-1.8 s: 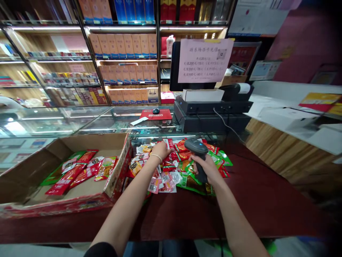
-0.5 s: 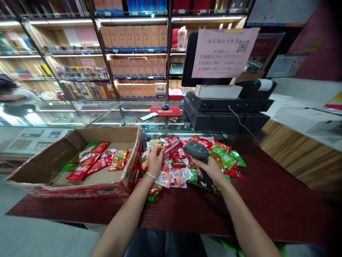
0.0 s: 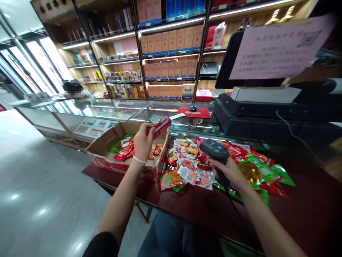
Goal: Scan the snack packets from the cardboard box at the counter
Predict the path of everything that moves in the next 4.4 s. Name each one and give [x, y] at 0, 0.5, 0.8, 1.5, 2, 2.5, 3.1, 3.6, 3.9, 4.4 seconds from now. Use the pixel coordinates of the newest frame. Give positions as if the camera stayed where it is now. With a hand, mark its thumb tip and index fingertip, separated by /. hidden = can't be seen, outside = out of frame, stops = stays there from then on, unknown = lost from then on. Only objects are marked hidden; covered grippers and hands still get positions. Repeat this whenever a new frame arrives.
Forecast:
black handheld barcode scanner: [215, 152] [208, 154] [220, 161] [219, 175] [213, 180] [215, 178] [194, 160] [199, 170] [206, 183] [214, 194]
long red snack packet: [161, 126] [148, 141] [141, 148] stops
small clear pink snack packet: [188, 175] [188, 175] [188, 175] [191, 172] [189, 166] [188, 165] hidden hidden hidden hidden
red-edged orange snack packet: [172, 180] [172, 180] [172, 180] [172, 180] [172, 180] [172, 180] [172, 180] [172, 180] [177, 179] [179, 174]
left hand: [155, 130]/[155, 128] [151, 142]/[154, 140] [168, 148]/[171, 143] [193, 170]/[190, 167] [187, 163]/[189, 160] [188, 162]/[189, 158] [148, 140]/[148, 130] [164, 153]/[168, 148] [177, 177]/[182, 171] [171, 187]/[178, 178]
right hand: [209, 159]/[209, 161] [201, 162]/[203, 163] [213, 169]/[213, 173] [213, 183]/[213, 185] [208, 189]/[210, 188] [210, 188]/[213, 189] [187, 171]/[192, 171] [193, 181]/[197, 178] [199, 195]/[203, 193] [208, 208]/[211, 205]

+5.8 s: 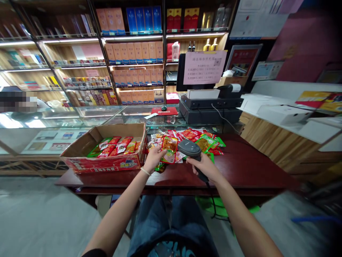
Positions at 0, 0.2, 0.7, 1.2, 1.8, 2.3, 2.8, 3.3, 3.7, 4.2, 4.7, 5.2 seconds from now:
black handheld barcode scanner: [190, 151] [191, 148] [185, 143] [195, 137] [195, 136] [195, 137] [191, 136] [185, 133] [182, 131] [191, 132] [228, 143] [232, 144]
red-edged orange snack packet: [169, 150] [166, 147] [140, 143] [119, 140] [119, 140] [119, 140] [119, 140] [119, 140] hidden hidden hidden hidden
long red snack packet: hidden hidden hidden [178, 137] [177, 138] [176, 139] [163, 127] [162, 124] [129, 126] [112, 147] stops
left hand: [169, 150]/[169, 151] [163, 146]/[165, 143] [132, 133]/[134, 126] [174, 141]/[176, 133] [175, 147]/[180, 142] [175, 145]/[173, 140] [168, 129]/[166, 130] [166, 126]/[164, 126] [130, 125]/[126, 120] [156, 131]/[156, 128] [201, 145]/[201, 140] [205, 147]/[204, 144]
right hand: [186, 158]/[188, 158] [187, 156]/[190, 157] [180, 149]/[183, 151] [190, 142]/[192, 144] [191, 141]/[193, 143] [190, 141]/[193, 144] [187, 141]/[189, 143] [181, 139]/[184, 141] [178, 137]/[181, 138] [186, 138]/[189, 139] [221, 147]/[224, 150] [226, 147]/[228, 150]

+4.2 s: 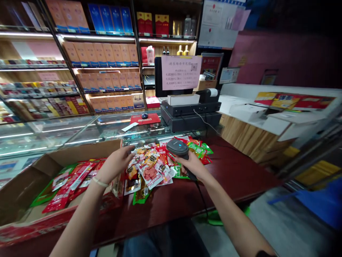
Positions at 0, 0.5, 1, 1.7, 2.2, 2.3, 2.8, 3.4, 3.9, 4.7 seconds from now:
black handheld barcode scanner: [178, 149] [218, 156] [223, 156] [200, 152] [194, 155] [193, 153] [175, 148] [174, 147] [203, 145] [196, 146]
large green-edged snack packet: [196, 150] [191, 157] [195, 152] [170, 145] [164, 138] [163, 138] [101, 148] [84, 183] stops
short red snack packet: hidden hidden hidden hidden hidden hidden hidden hidden [175, 148] [166, 141]
left hand: [135, 153]/[135, 147] [191, 159]/[189, 151] [195, 160]/[192, 156] [166, 147]/[167, 148] [162, 142]/[162, 141] [160, 141]/[161, 138] [91, 149]/[89, 139] [116, 153]/[118, 148] [178, 147]/[176, 143] [166, 147]/[166, 144]
right hand: [174, 158]/[177, 158] [213, 162]/[215, 163] [218, 160]/[219, 162] [195, 159]/[197, 160] [188, 163]/[189, 162] [188, 162]/[189, 160] [170, 156]/[173, 158] [170, 155]/[173, 155] [198, 151]/[201, 151] [192, 152]/[194, 153]

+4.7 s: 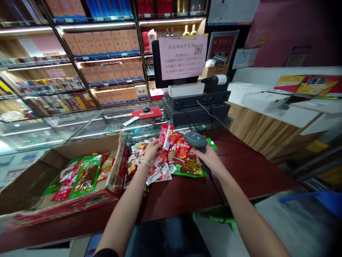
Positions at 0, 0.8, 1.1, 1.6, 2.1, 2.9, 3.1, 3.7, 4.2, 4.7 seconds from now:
black handheld barcode scanner: [196, 143] [169, 151] [162, 151] [168, 153] [170, 160] [167, 167] [165, 166] [148, 166] [154, 161] [177, 158]
short red snack packet: [166, 136] [145, 132] [99, 142] [99, 165] stops
small yellow and white snack packet: hidden hidden hidden hidden [149, 154] [147, 160] [147, 159] [132, 151] [119, 160] [107, 169]
left hand: [164, 143]/[165, 140] [136, 142]/[137, 135] [93, 156]/[93, 144] [149, 159]/[149, 151] [153, 160]/[153, 156] [143, 163]/[145, 159] [142, 169]/[145, 155] [123, 166]/[128, 146] [106, 168]/[117, 156] [160, 178]/[161, 167]
right hand: [190, 149]/[194, 150] [165, 162]/[166, 157] [157, 162]/[163, 160] [164, 164]/[168, 162] [166, 169]/[169, 165] [162, 179]/[166, 175] [160, 179]/[164, 176] [144, 181]/[149, 177] [149, 175]/[154, 173] [172, 170]/[175, 167]

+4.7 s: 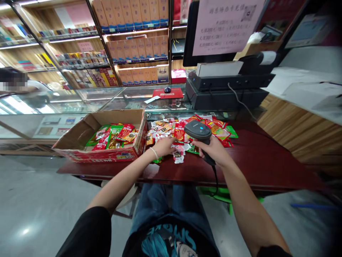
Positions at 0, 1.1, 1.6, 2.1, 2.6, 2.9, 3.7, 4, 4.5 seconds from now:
black handheld barcode scanner: [198, 133] [211, 134] [207, 134] [203, 135] [197, 131] [188, 130] [196, 128] stops
small clear pink snack packet: [178, 154] [181, 120] [184, 121] [185, 123] [147, 116] hidden hidden hidden hidden
small yellow and white snack packet: hidden hidden hidden hidden hidden hidden [164, 128] [161, 127] [165, 121]
left hand: [176, 150]/[178, 143] [178, 130]/[179, 122] [181, 129]/[177, 118] [183, 131]/[182, 121] [142, 116]/[144, 114] [110, 129]/[111, 119] [167, 135]/[167, 127] [162, 131]/[164, 131] [165, 122]/[164, 121]
right hand: [192, 142]/[194, 142] [204, 141]/[206, 143] [200, 142]/[202, 143] [197, 143]/[199, 144] [190, 139]/[193, 141] [182, 137]/[184, 139] [190, 136]/[193, 138] [191, 136]/[194, 137] [189, 136]/[191, 137]

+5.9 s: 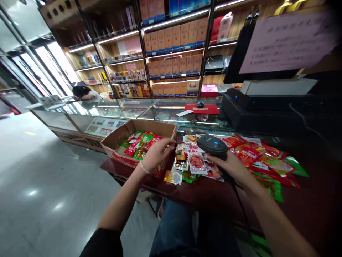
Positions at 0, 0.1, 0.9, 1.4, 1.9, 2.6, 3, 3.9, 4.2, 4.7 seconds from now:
black handheld barcode scanner: [213, 148] [214, 148] [225, 166] [226, 159] [251, 152] [263, 152] [251, 144] [225, 149] [233, 147] [211, 139]
small yellow and white snack packet: [173, 177] [173, 177] [179, 162] [160, 145] stops
short red snack packet: [222, 154] [222, 154] [222, 154] [222, 154] [222, 154] [221, 149] [203, 136] [196, 139] [203, 134] [151, 130]
left hand: [173, 149]/[177, 145] [179, 162]/[185, 158] [182, 166]/[180, 163] [155, 132]/[153, 128] [177, 132]/[177, 130] [226, 163]/[221, 152] [203, 139]/[200, 137] [201, 143]/[198, 145] [203, 139]/[199, 137] [151, 133]/[152, 126]
right hand: [206, 156]/[209, 159] [207, 158]/[211, 160] [219, 177]/[221, 175] [219, 168]/[222, 169] [243, 160]/[245, 163] [254, 157]/[255, 161] [242, 149]/[243, 153] [220, 155]/[220, 157] [226, 151]/[226, 156] [205, 145]/[206, 148]

